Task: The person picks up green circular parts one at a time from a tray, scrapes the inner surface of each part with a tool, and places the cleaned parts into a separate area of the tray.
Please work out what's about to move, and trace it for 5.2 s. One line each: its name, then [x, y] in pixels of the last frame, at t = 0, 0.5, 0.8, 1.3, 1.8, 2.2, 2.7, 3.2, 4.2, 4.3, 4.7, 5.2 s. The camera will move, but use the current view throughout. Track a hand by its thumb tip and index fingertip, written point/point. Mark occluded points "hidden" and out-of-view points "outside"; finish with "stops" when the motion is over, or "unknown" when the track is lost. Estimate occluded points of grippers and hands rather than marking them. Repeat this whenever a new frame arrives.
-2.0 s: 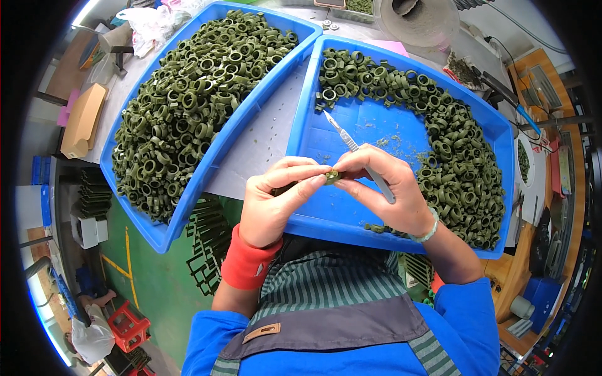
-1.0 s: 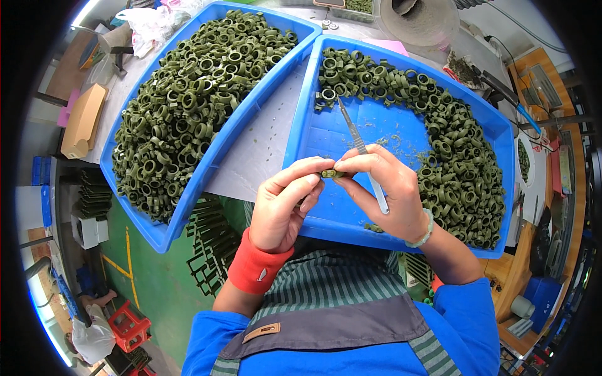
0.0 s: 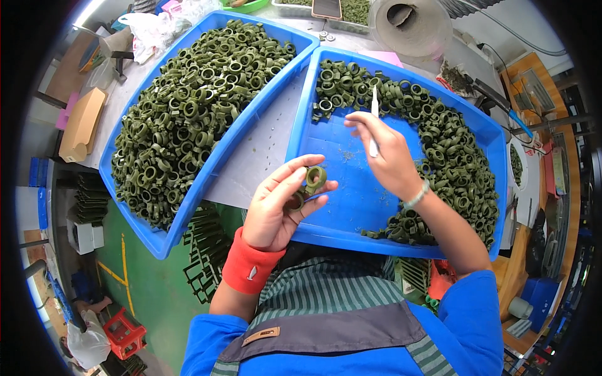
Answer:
metal scalpel: [374, 122] [352, 114] [361, 154] [376, 159] [381, 155] [378, 160] [377, 165] [381, 155] [385, 154] [381, 157] [375, 162] [374, 164]
green plastic ring: [294, 200] [286, 197] [303, 178] [301, 182] [302, 187] [304, 190] [300, 190] [296, 191] [294, 188] [295, 189] [303, 194] [298, 191]
green plastic ring: hidden hidden [334, 161] [339, 176] [344, 172] [345, 176] [344, 181] [343, 177] [338, 174] [337, 172] [343, 176] [341, 178]
left hand: [300, 169]/[318, 157] [299, 167]/[308, 156] [325, 170]/[326, 149] [328, 174]/[332, 165] [333, 177]/[334, 170] [335, 182]/[335, 172] [328, 182]/[333, 178] [334, 184]/[334, 173] [323, 176]/[324, 165] [327, 179]/[325, 166] [334, 182]/[331, 170] [332, 183]/[331, 173]
right hand: [359, 126]/[353, 116] [344, 130]/[342, 123] [348, 183]/[343, 173] [348, 186]/[345, 168] [350, 182]/[350, 167] [354, 183]/[351, 169] [357, 184]/[347, 173] [349, 187]/[350, 174] [352, 184]/[350, 170] [353, 186]/[352, 170] [352, 191]/[346, 178] [354, 190]/[346, 180]

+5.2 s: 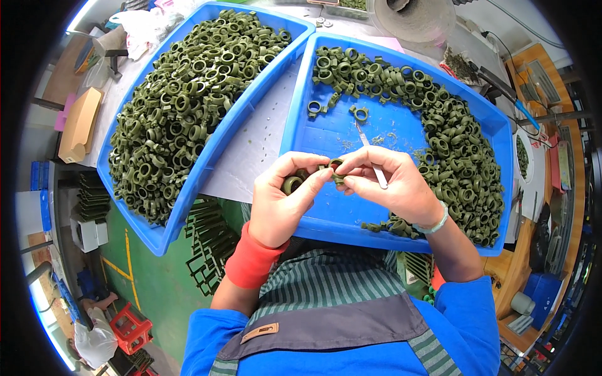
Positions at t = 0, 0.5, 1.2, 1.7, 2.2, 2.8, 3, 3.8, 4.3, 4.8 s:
metal scalpel: [371, 155] [374, 149] [380, 145] [379, 146] [377, 145] [383, 96] [375, 109] [381, 145] [387, 142] [378, 151]
green plastic ring: [336, 170] [334, 165] [331, 164] [332, 168] [334, 170] [312, 168] hidden hidden hidden hidden
green plastic ring: [360, 114] [360, 114] [360, 114] [360, 114] [360, 114] [360, 112] [340, 133] [338, 164] stops
left hand: [326, 175]/[325, 165] [319, 173]/[321, 159] [319, 177]/[316, 163] [317, 177]/[322, 165] [316, 176]/[324, 166] [304, 161]/[320, 143] [310, 168]/[316, 151] [322, 171]/[326, 158] [322, 171]/[326, 156] [326, 175]/[329, 157]
right hand: [350, 183]/[341, 172] [351, 178]/[336, 160] [354, 171]/[343, 153] [353, 181]/[342, 158] [354, 180]/[342, 156] [361, 124]/[367, 113] [347, 150]/[353, 136] [347, 179]/[344, 160] [348, 173]/[348, 161] [350, 176]/[349, 157]

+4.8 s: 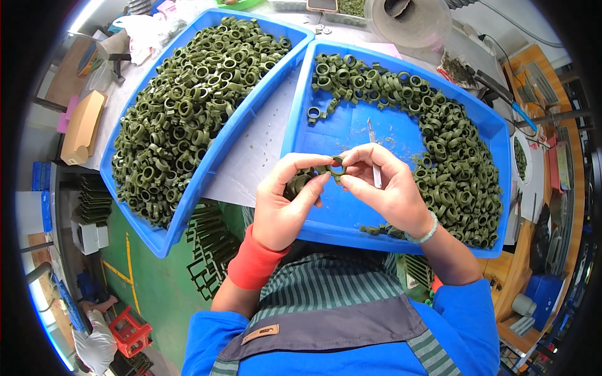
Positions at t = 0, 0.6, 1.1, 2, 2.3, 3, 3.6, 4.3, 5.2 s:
metal scalpel: [374, 155] [369, 161] [371, 164] [367, 159] [341, 91] [372, 142] [373, 147] [370, 156] [367, 156]
green plastic ring: [337, 167] [339, 175] [336, 170] [233, 90] hidden hidden hidden hidden hidden
green plastic ring: [313, 113] [313, 113] [313, 113] [313, 113] [313, 113] [330, 158] [333, 168] stops
left hand: [325, 178]/[327, 161] [326, 183]/[331, 166] [321, 179]/[326, 164] [231, 89]/[230, 72] [243, 97]/[241, 75] [316, 168]/[320, 156] [318, 176]/[323, 167] [316, 172]/[323, 165] [313, 174]/[318, 159]
right hand: [348, 179]/[347, 161] [346, 186]/[344, 176] [349, 184]/[346, 175] [350, 162]/[337, 159] [329, 118]/[329, 113] [342, 171]/[340, 157] [345, 176]/[342, 167] [346, 172]/[336, 164] [344, 173]/[335, 164]

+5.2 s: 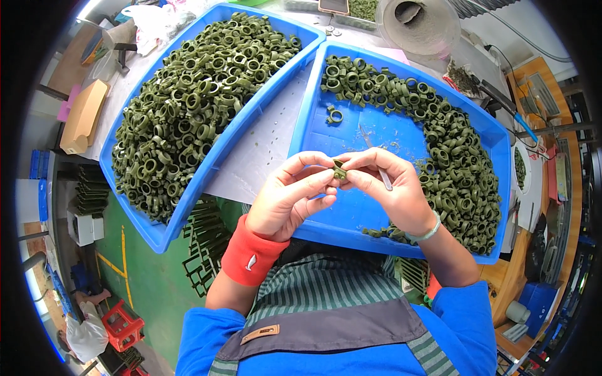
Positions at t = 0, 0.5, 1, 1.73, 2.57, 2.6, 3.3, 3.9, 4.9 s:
metal scalpel: [376, 160] [378, 171] [380, 173] [389, 149] [397, 149] [397, 149] [411, 144] [398, 163] [344, 143]
green plastic ring: [339, 171] [342, 174] [344, 177] [341, 169] [335, 161] [336, 161] [333, 179] [334, 178] [279, 166]
green plastic ring: [335, 116] [335, 116] [335, 116] [335, 116] [335, 116] [335, 116] [335, 116] [335, 116] [312, 147]
left hand: [322, 174]/[327, 160] [329, 178]/[336, 163] [330, 177]/[335, 163] [324, 171]/[333, 158] [322, 174]/[324, 147] [322, 174]/[324, 147] [319, 176]/[330, 164] [324, 178]/[333, 163] [302, 159]/[302, 139]
right hand: [353, 175]/[344, 165] [355, 172]/[343, 169] [357, 173]/[345, 171] [348, 182]/[353, 165] [349, 176]/[358, 156] [349, 177]/[359, 154] [410, 138]/[389, 136] [387, 160]/[377, 161] [329, 161]/[333, 147]

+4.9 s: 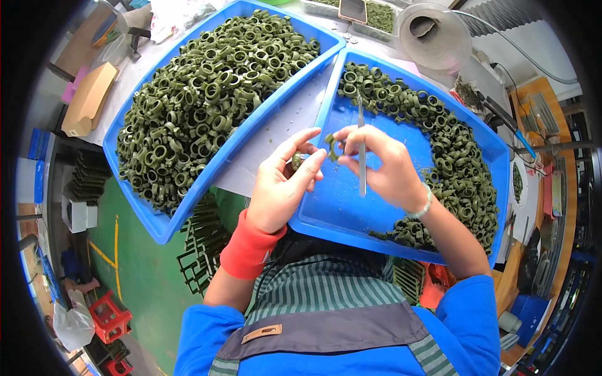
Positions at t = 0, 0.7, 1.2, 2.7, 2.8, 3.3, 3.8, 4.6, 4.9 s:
metal scalpel: [361, 146] [398, 154] [409, 158] [389, 158] [382, 164] [405, 95] [398, 157] [407, 156] [396, 160]
green plastic ring: [296, 163] [307, 167] [305, 170] [308, 170] [317, 174] hidden hidden hidden hidden
green plastic ring: [332, 147] [352, 165] [350, 168] [357, 161] [363, 167] [336, 168] hidden hidden hidden
left hand: [321, 157]/[321, 138] [334, 165]/[337, 153] [332, 165]/[336, 152] [338, 171]/[337, 155] [343, 177]/[344, 160] [323, 156]/[336, 152] [348, 159]/[355, 153] [349, 173]/[352, 154] [352, 181]/[355, 163]
right hand: [344, 162]/[351, 148] [386, 149]/[367, 142] [400, 156]/[384, 157] [369, 166]/[367, 150] [365, 172]/[360, 158] [392, 101]/[401, 94] [373, 181]/[385, 164] [378, 174]/[392, 160] [377, 170]/[381, 163]

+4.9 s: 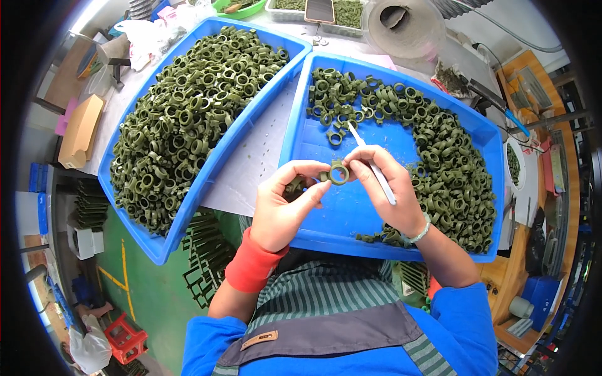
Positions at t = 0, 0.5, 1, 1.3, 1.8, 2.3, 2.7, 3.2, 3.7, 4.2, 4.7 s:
metal scalpel: [371, 162] [364, 122] [382, 162] [399, 156] [391, 162] [379, 204] [374, 172] [381, 164] [376, 167] [374, 168] [368, 168]
green plastic ring: [339, 173] [311, 175] hidden hidden hidden hidden hidden hidden hidden hidden hidden
green plastic ring: hidden [354, 124] [330, 175] [328, 179] [335, 194] [325, 177] [332, 175] [335, 175] [336, 175] [338, 177] [338, 182]
left hand: [326, 189]/[327, 171] [290, 161]/[302, 153] [317, 174]/[320, 167] [317, 177]/[318, 170] [325, 185]/[328, 181] [313, 171]/[313, 165] [317, 174]/[317, 163] [318, 180]/[319, 162] [323, 182]/[324, 166] [325, 184]/[329, 170] [330, 190]/[334, 176]
right hand: [351, 174]/[355, 166] [352, 135]/[358, 124] [360, 175]/[358, 163] [392, 157]/[375, 149] [383, 162]/[369, 163] [349, 210]/[352, 194] [342, 186]/[343, 168] [352, 176]/[351, 154] [344, 187]/[347, 170] [343, 188]/[348, 175] [344, 196]/[344, 176]

